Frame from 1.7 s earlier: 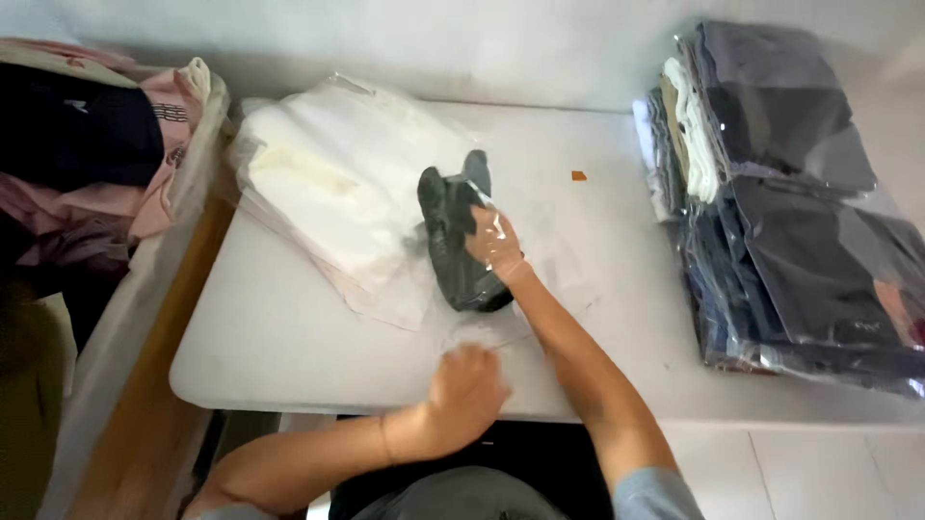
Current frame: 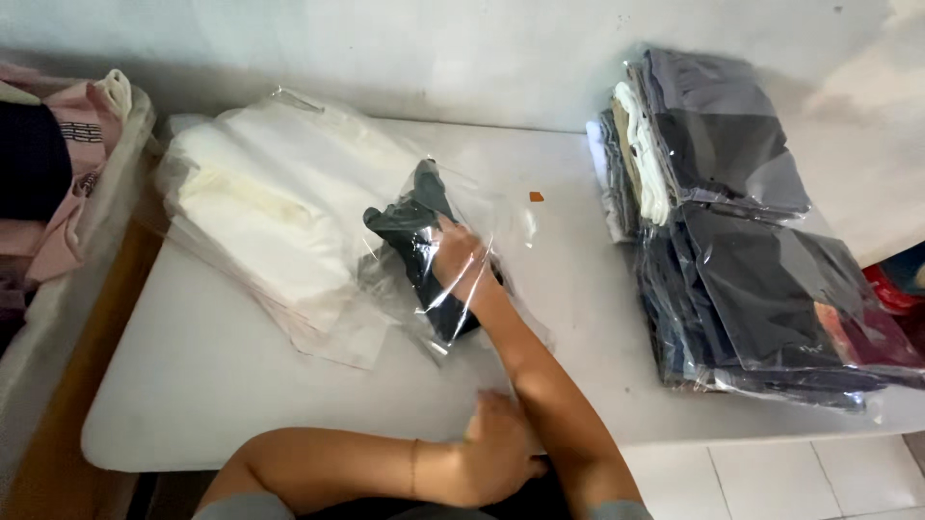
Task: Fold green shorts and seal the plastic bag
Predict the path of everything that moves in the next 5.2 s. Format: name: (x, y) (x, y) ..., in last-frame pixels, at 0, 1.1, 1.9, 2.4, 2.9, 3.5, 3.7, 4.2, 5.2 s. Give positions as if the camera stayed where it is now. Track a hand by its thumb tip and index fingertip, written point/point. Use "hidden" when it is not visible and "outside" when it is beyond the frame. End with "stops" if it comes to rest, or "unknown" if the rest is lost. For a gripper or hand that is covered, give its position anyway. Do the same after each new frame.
dark green shorts: (431, 253) (428, 264) (427, 282) (429, 287) (422, 260) stops
clear plastic bag: (455, 274) (456, 296) (446, 298) (453, 313) (452, 293) (452, 292) (446, 294) (443, 290) (445, 297)
left hand: (536, 457)/(517, 402) (477, 343)/(493, 340) (488, 332)/(492, 331) (547, 474)/(529, 390) (544, 480)/(529, 393) (514, 335)/(511, 337) (516, 318)/(514, 322) (508, 344)/(517, 346) (548, 444)/(552, 442)
right hand: (418, 250)/(419, 216) (482, 248)/(486, 227) (407, 286)/(408, 260) (443, 312)/(451, 270) (429, 275)/(446, 244) (437, 280)/(448, 245) (425, 294)/(436, 259) (342, 281)/(337, 238) (467, 257)/(461, 242)

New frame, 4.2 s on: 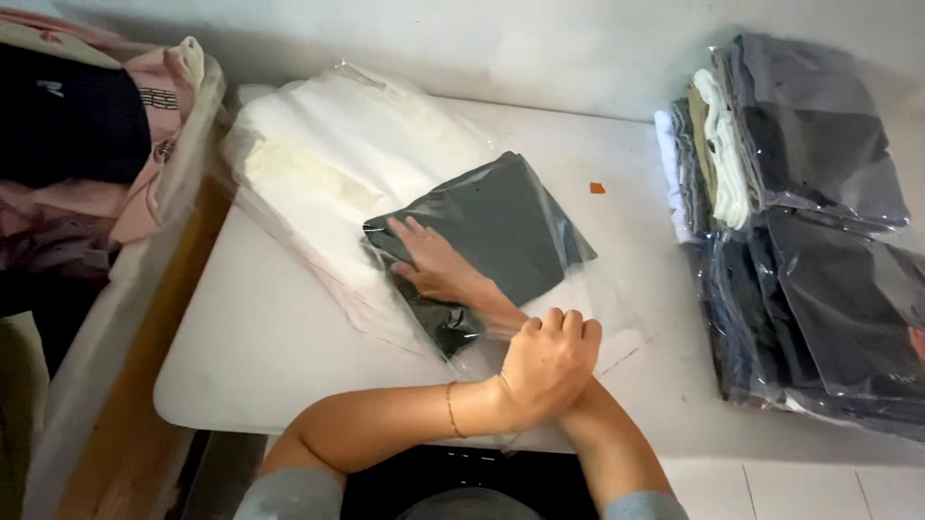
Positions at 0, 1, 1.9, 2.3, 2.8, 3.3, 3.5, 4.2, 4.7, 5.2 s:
dark green shorts: (477, 248) (471, 250) (510, 248) (514, 252) (513, 250) (514, 242) (515, 241) (506, 230) stops
clear plastic bag: (499, 282) (496, 288) (500, 288) (510, 299) (515, 301) (520, 292) (515, 287) (510, 278) (505, 276) (503, 275)
left hand: (562, 342)/(573, 346) (594, 447)/(599, 445) (456, 316)/(419, 275) (542, 385)/(509, 315) (550, 345)/(540, 292) (548, 383)/(551, 324) (531, 423)/(528, 365) (530, 439)/(526, 393) (478, 319)/(466, 316) (458, 298)/(451, 301)
right hand: (395, 263)/(392, 220) (520, 248)/(514, 231) (513, 318)/(568, 297) (509, 310)/(534, 277) (470, 220)/(509, 207) (452, 236)/(486, 197) (437, 261)/(452, 218) (423, 241)/(440, 203) (410, 199)/(432, 171) (402, 212)/(415, 173)

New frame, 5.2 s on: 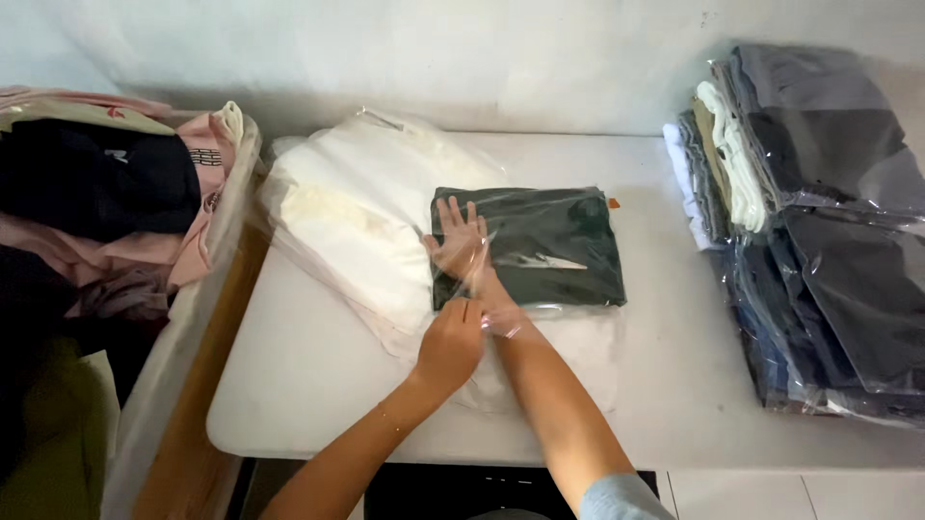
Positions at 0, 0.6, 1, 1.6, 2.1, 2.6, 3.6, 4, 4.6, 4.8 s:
dark green shorts: (526, 248) (523, 250) (538, 250) (530, 253) (532, 252) (531, 264) (542, 288) (545, 283) (553, 294) (553, 294)
clear plastic bag: (526, 292) (531, 294) (548, 296) (549, 297) (552, 299) (557, 309) (568, 334) (565, 335) (563, 344) (563, 344)
left hand: (484, 317)/(478, 320) (502, 345)/(505, 328) (485, 345)/(503, 325) (480, 358)/(515, 340) (488, 364)/(522, 347) (482, 382)/(525, 364) (538, 444)/(545, 398) (513, 296)/(508, 265) (509, 303)/(498, 268) (505, 307)/(496, 270)
right hand: (425, 240)/(435, 203) (473, 242)/(491, 220) (546, 248)/(569, 238) (558, 220)/(561, 207) (566, 204)/(561, 211) (544, 214)/(580, 199) (545, 249)/(566, 224) (535, 254)/(567, 228) (573, 297)/(585, 273) (571, 348)/(579, 313)

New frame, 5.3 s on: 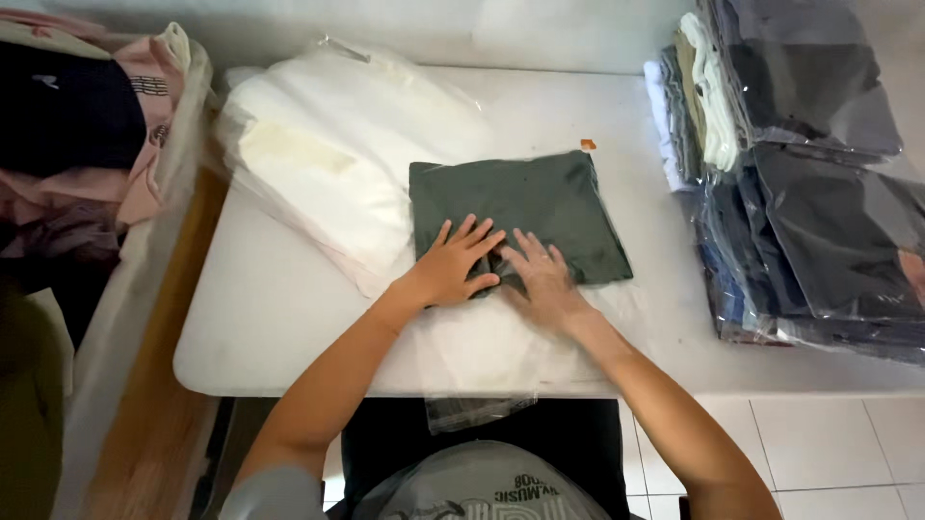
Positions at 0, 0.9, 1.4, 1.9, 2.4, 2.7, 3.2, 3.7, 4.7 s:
left hand: (500, 277)/(503, 233) (519, 314)/(536, 275) (498, 306)/(521, 284) (478, 270)/(492, 237) (484, 240)/(489, 216) (514, 225)/(494, 173) (518, 227)/(490, 181) stops
right hand: (500, 291)/(502, 250) (555, 339)/(540, 319) (562, 273)/(558, 238) (530, 276)/(529, 227) (530, 248)/(535, 209) (513, 213)/(543, 164) (509, 219)/(547, 176) stops

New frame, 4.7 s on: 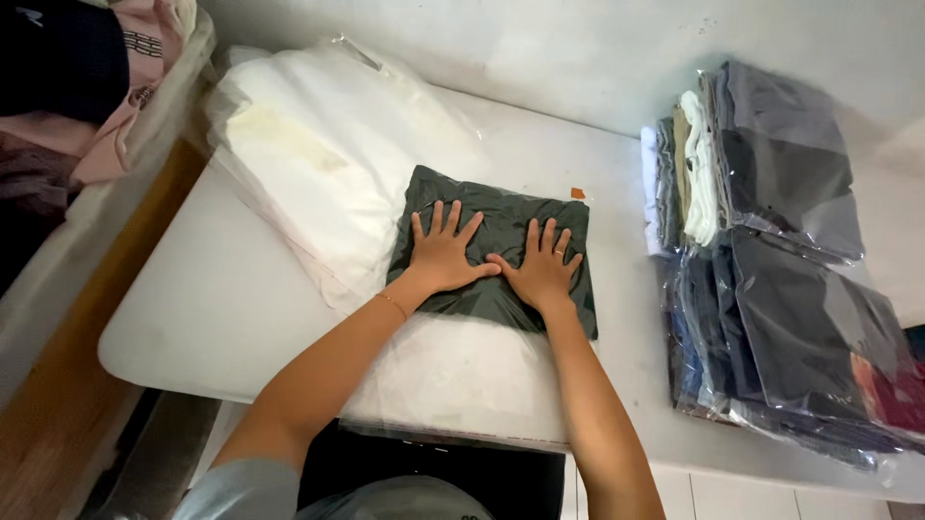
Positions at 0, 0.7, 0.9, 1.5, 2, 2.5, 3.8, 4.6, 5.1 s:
clear plastic bag: (478, 302) (478, 302) (478, 302) (492, 298) (492, 303) (494, 300) (503, 258) (513, 273) (504, 305)
left hand: (501, 267)/(479, 217) (475, 315)/(470, 306) (470, 302)/(468, 302) (445, 321)/(451, 319) (419, 314)/(434, 313) (346, 360)/(372, 336) (392, 256)/(385, 272) (391, 306)/(390, 305) (391, 344)/(402, 340)
right hand: (491, 255)/(534, 222) (540, 285)/(544, 258) (550, 297)/(555, 268) (573, 326)/(570, 317) (597, 341)/(575, 334) (603, 370)/(596, 368) (605, 300)/(599, 300) (612, 342)/(612, 337) (595, 374)/(572, 361)

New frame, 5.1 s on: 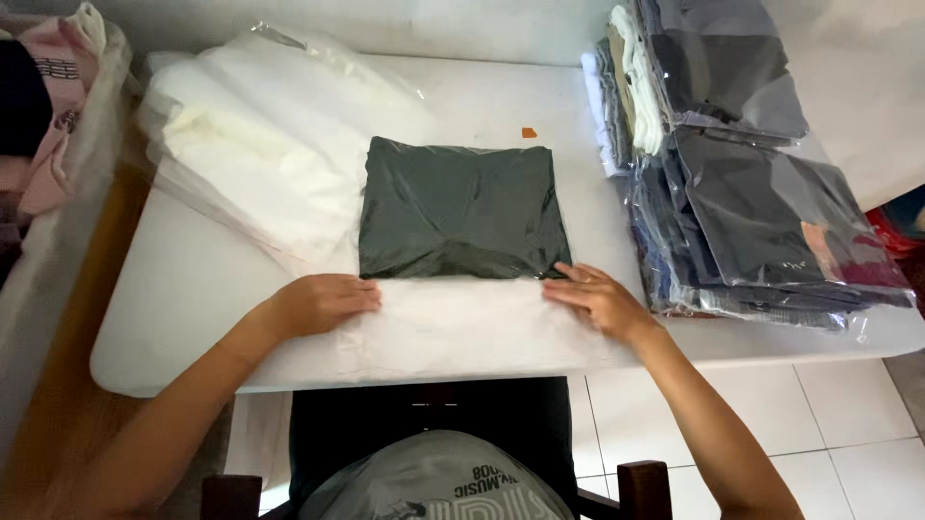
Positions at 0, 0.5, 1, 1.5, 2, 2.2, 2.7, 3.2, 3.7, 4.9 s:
dark green shorts: (462, 211) (462, 211) (462, 211) (462, 211) (462, 211) (462, 211) (463, 207) (470, 204) (478, 233) (470, 246)
clear plastic bag: (462, 248) (463, 227) (463, 214) (462, 212) (463, 209) (463, 211) (463, 210) (470, 207) (479, 232) (468, 246)
left hand: (367, 310)/(377, 305) (363, 281)/(367, 281) (365, 236)/(361, 261) (367, 228)/(351, 242) (371, 241)/(364, 231) (370, 242)/(372, 240) (379, 284)/(372, 247) (375, 251)/(369, 247) (337, 215)/(344, 228) (381, 201)/(352, 197)
right hand: (567, 298)/(543, 290) (586, 265)/(572, 266) (574, 241)/(572, 242) (567, 243)/(573, 246) (560, 246)/(563, 242) (565, 249)/(555, 246) (572, 274)/(562, 254) (583, 251)/(578, 243) (634, 222)/(621, 211) (548, 185)/(564, 188)

